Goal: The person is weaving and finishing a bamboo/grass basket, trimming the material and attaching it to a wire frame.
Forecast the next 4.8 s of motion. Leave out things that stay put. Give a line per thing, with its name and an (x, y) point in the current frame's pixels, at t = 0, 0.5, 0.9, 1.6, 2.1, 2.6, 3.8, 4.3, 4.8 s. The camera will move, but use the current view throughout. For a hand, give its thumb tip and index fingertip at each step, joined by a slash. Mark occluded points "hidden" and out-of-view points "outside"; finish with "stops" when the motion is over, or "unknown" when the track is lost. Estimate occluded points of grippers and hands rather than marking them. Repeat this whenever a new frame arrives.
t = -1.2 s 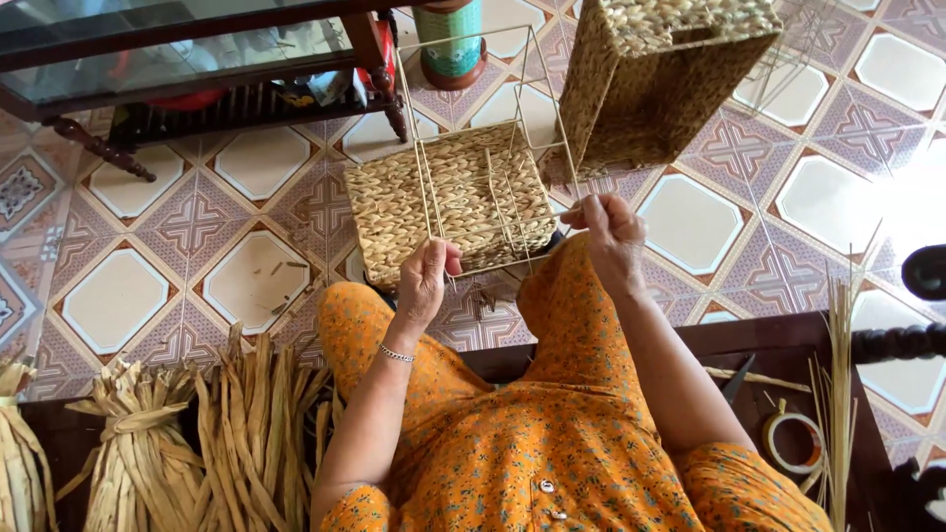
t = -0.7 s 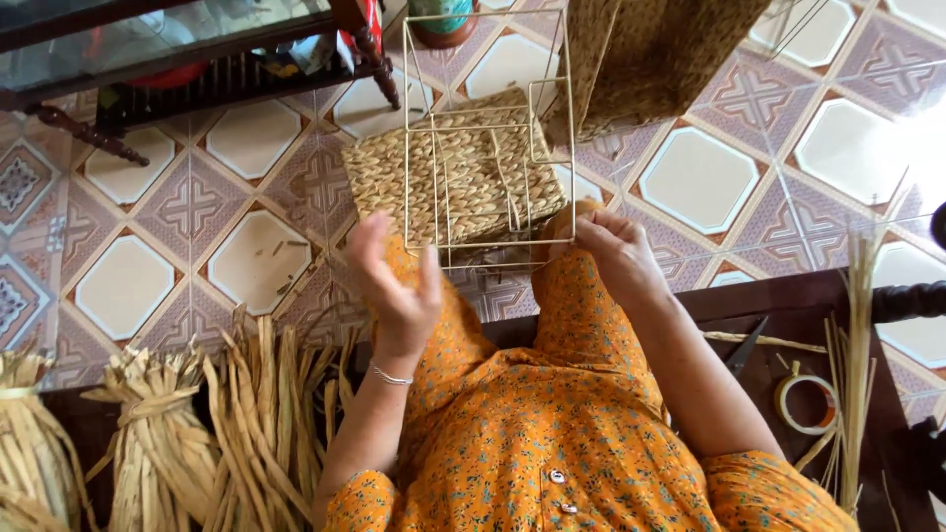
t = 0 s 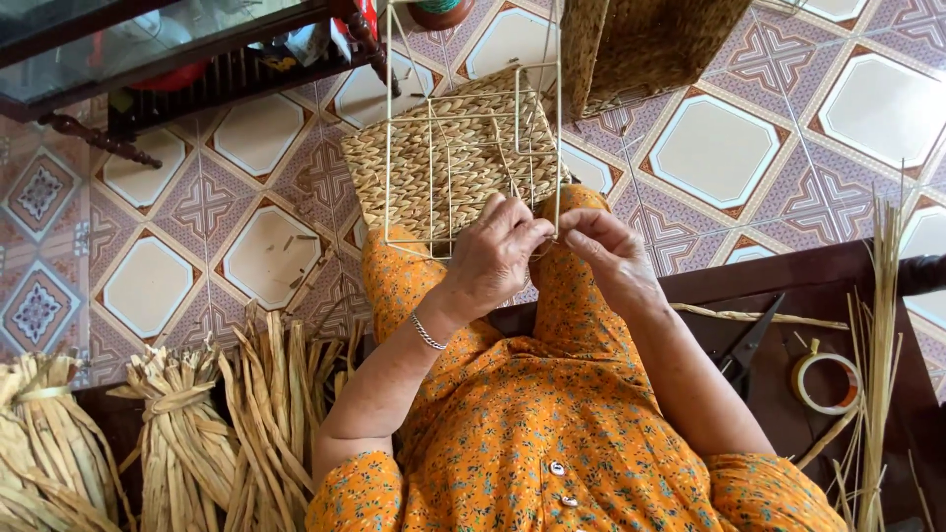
left hand: (536, 237)/(548, 229) (550, 241)/(546, 234) (550, 232)/(551, 217) (562, 217)/(562, 207) (571, 210)/(572, 204) (569, 215)/(570, 208) (562, 227)/(557, 223) (574, 243)/(566, 233) (570, 238)/(562, 228)
right hand: (572, 235)/(566, 224) (570, 231)/(565, 231) (565, 227)/(564, 220) (555, 233)/(558, 214) (569, 217)/(581, 210) (580, 219)/(582, 207) (588, 213)/(596, 210) (586, 204)/(579, 206) (590, 213)/(581, 214)

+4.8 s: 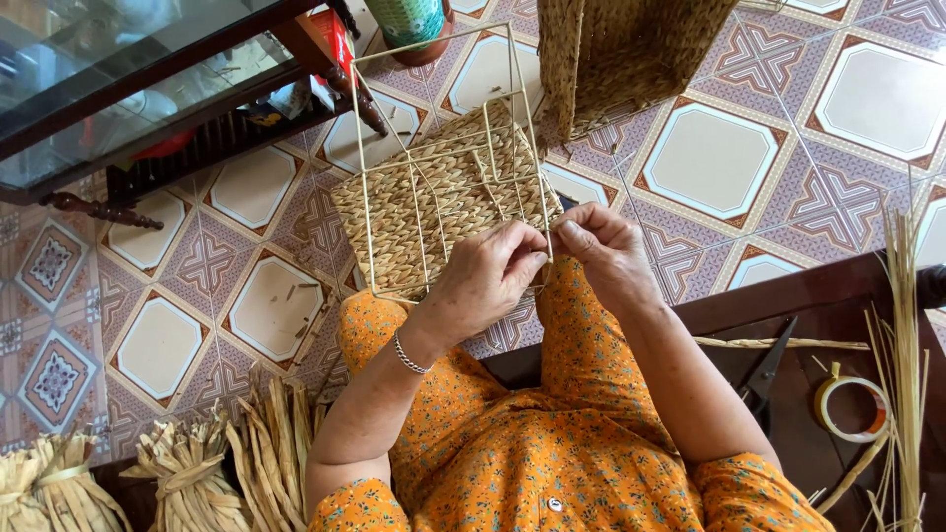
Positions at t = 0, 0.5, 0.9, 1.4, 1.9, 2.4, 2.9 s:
left hand: (545, 255)/(537, 246) (539, 240)/(542, 226) (546, 239)/(542, 229) (536, 231)/(540, 227) (532, 227)/(525, 228) (535, 242)/(532, 236) (539, 250)/(532, 209)
right hand: (568, 227)/(560, 228) (569, 228)/(559, 227) (568, 244)/(561, 231) (563, 238)/(569, 225) (556, 247)/(550, 243) stops

